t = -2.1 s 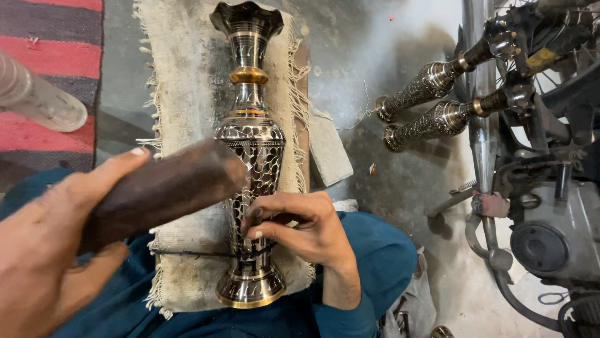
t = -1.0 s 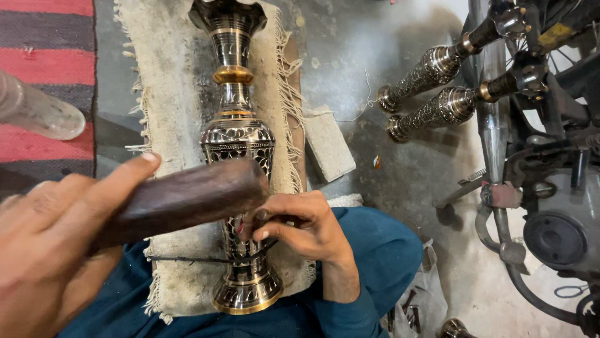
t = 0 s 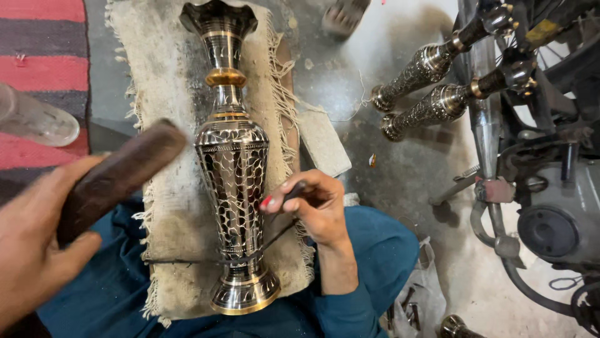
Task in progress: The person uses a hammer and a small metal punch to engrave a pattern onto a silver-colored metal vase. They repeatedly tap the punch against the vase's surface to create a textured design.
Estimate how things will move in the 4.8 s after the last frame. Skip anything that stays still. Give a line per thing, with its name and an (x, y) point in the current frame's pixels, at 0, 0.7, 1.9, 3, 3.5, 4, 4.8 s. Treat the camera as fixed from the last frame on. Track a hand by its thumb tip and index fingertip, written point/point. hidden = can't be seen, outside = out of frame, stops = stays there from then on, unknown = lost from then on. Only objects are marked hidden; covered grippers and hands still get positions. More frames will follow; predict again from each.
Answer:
dark wooden mallet stick: (94, 195) (104, 229) (132, 237) (140, 229) (137, 227) (113, 230) (136, 226)
small metal punch with red tip: (286, 194) (296, 196) (232, 210) (240, 215) (240, 215) (242, 219) (240, 229)
left hand: (90, 238)/(98, 163) (295, 298)/(300, 273) (148, 263)/(132, 213) (144, 254)/(141, 181) (138, 257)/(141, 185) (127, 255)/(138, 183) (126, 255)/(145, 182)
right hand: (285, 205)/(283, 191) (294, 206)/(294, 186) (237, 225)/(232, 200) (241, 229)/(238, 205) (246, 227)/(238, 205) (252, 229)/(244, 207) (251, 230)/(242, 207)

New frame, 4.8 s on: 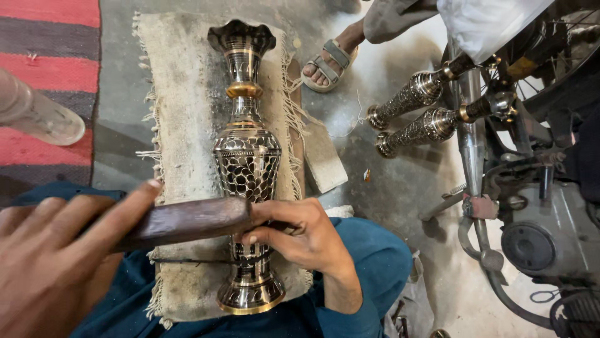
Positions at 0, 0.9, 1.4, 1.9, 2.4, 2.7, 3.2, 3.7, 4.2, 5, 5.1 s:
dark wooden mallet stick: (141, 227) (141, 221) (133, 216) (153, 222) (148, 216) (154, 214) (147, 202) (108, 220) (119, 220) (142, 211) (138, 212)
small metal punch with red tip: (241, 235) (241, 236) (247, 229) (244, 232) (241, 236) (244, 238) (252, 231) (307, 198) (315, 209) (256, 208) (248, 206)
left hand: (124, 257)/(151, 184) (122, 244)/(150, 180) (122, 247)/(160, 173) (121, 247)/(162, 171) (115, 232)/(168, 179) (124, 224)/(175, 169) (139, 229)/(184, 167) (116, 242)/(118, 184) (297, 297)/(296, 273) (175, 227)/(159, 200) (161, 225)/(146, 182)
right hand: (252, 237)/(244, 213) (251, 239)/(243, 218) (253, 241)/(247, 223) (253, 242)/(249, 226) (254, 241)/(250, 227) (256, 240)/(250, 224) (257, 244)/(256, 232) (310, 205)/(309, 191) (314, 213)/(312, 202) (256, 224)/(249, 205) (249, 223)/(246, 202)

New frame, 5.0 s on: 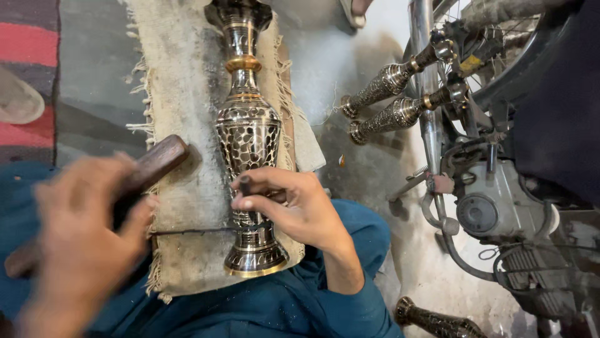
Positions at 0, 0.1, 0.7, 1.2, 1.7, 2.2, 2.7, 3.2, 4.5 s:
dark wooden mallet stick: (117, 195) (106, 200) (140, 222) (141, 209) (141, 206) (139, 196) (143, 200) (136, 200) (106, 201)
small metal punch with red tip: (244, 188) (236, 186) (238, 183) (240, 185) (241, 185) (242, 186) (241, 194) (242, 191) (235, 199)
left hand: (155, 210)/(139, 182) (135, 213)/(115, 168) (148, 254)/(124, 205) (138, 241)/(149, 166) (137, 233)/(145, 161) (145, 224)/(133, 149) (132, 230)/(152, 161) (135, 234)/(135, 159) (112, 228)/(121, 149)
right hand: (245, 203)/(237, 185) (238, 202)/(233, 182) (243, 194)/(239, 172) (242, 200)/(241, 178) (244, 201)/(242, 181) (247, 202)/(243, 183) (249, 204)/(244, 189) (247, 206)/(242, 189) (242, 211)/(236, 191)

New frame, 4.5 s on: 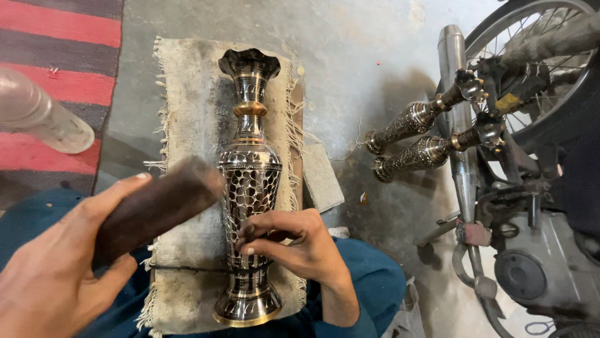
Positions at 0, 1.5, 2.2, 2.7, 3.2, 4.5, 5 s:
dark wooden mallet stick: (122, 230) (119, 215) (118, 229) (118, 229) (118, 229) (139, 290) (128, 261)
small metal punch with red tip: (245, 235) (250, 229) (300, 272) (328, 261) (355, 251) (289, 229) (261, 221)
thin black cord: (220, 270) (220, 270) (268, 253) (223, 255) (222, 266) stops
left hand: (129, 254)/(144, 181) (90, 241)/(133, 182) (239, 268)/(237, 249) (281, 297)/(280, 286) (163, 249)/(153, 233) (211, 301)/(197, 269) (184, 278)/(161, 242)
right hand: (251, 248)/(246, 227) (251, 238)/(247, 226) (303, 247)/(301, 257) (293, 242)/(289, 248) (348, 248)/(347, 240) (286, 241)/(286, 222) (262, 235)/(256, 212)

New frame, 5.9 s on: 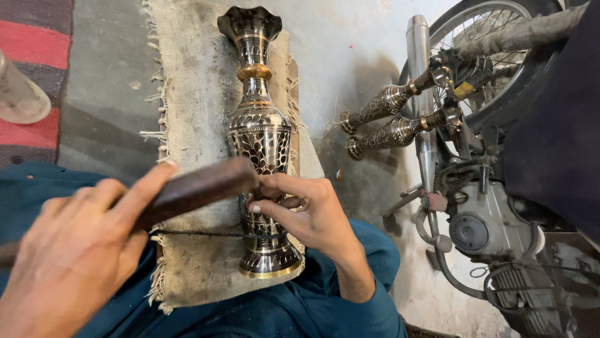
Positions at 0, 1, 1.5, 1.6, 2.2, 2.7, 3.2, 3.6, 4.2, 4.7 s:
dark wooden mallet stick: (150, 205) (148, 196) (143, 185) (150, 191) (149, 184) (158, 185) (145, 179) (132, 182) (102, 179) (92, 205)
small metal punch with red tip: (256, 194) (250, 193) (249, 193) (248, 201) (248, 195) (242, 204) (242, 201) (238, 202) (274, 184) (300, 239)
left hand: (146, 233)/(162, 156) (127, 230)/(150, 149) (124, 224)/(150, 146) (122, 224)/(154, 148) (117, 222)/(159, 146) (116, 224)/(164, 144) (101, 216)/(150, 134) (73, 220)/(143, 140) (64, 222)/(106, 141) (102, 222)/(105, 163)
right hand: (258, 206)/(255, 184) (253, 209)/(249, 188) (255, 206)/(246, 187) (254, 208)/(246, 188) (250, 211)/(247, 188) (246, 212)/(240, 191) (245, 212)/(241, 188) (240, 213)/(236, 191) (274, 189)/(273, 177) (295, 231)/(292, 226)

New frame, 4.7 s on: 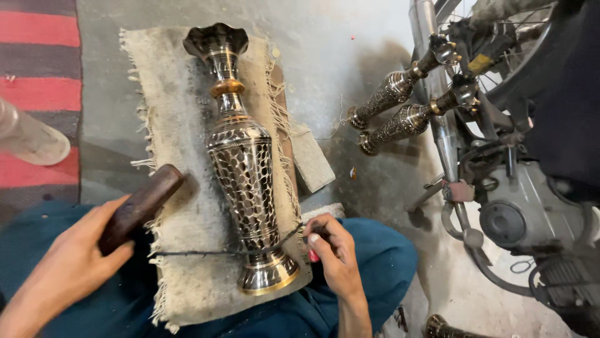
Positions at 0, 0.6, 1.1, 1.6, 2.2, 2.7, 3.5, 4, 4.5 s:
dark wooden mallet stick: (114, 230) (105, 245) (105, 245) (105, 245) (157, 282) (166, 264) (156, 257) stops
small metal punch with red tip: (316, 244) (329, 222) (341, 202) (280, 240) (262, 228) (264, 221) (264, 224) (262, 230) (261, 229)
thin black cord: (232, 253) (245, 171) (222, 205) stops
left hand: (130, 244)/(127, 189) (214, 171)/(209, 161) (258, 300)/(289, 273) (198, 279)/(203, 231) (179, 309)/(153, 251) (183, 290)/(170, 223) (181, 279)/(163, 215) (163, 283)/(172, 217) (163, 283)/(171, 211)
right hand: (310, 236)/(308, 231) (303, 164)/(303, 162) (341, 206)/(338, 195) (279, 252)/(278, 232) (265, 240)/(260, 218) (269, 235)/(265, 212) (269, 237)/(266, 215) (266, 239)/(264, 215) (266, 237)/(260, 213)

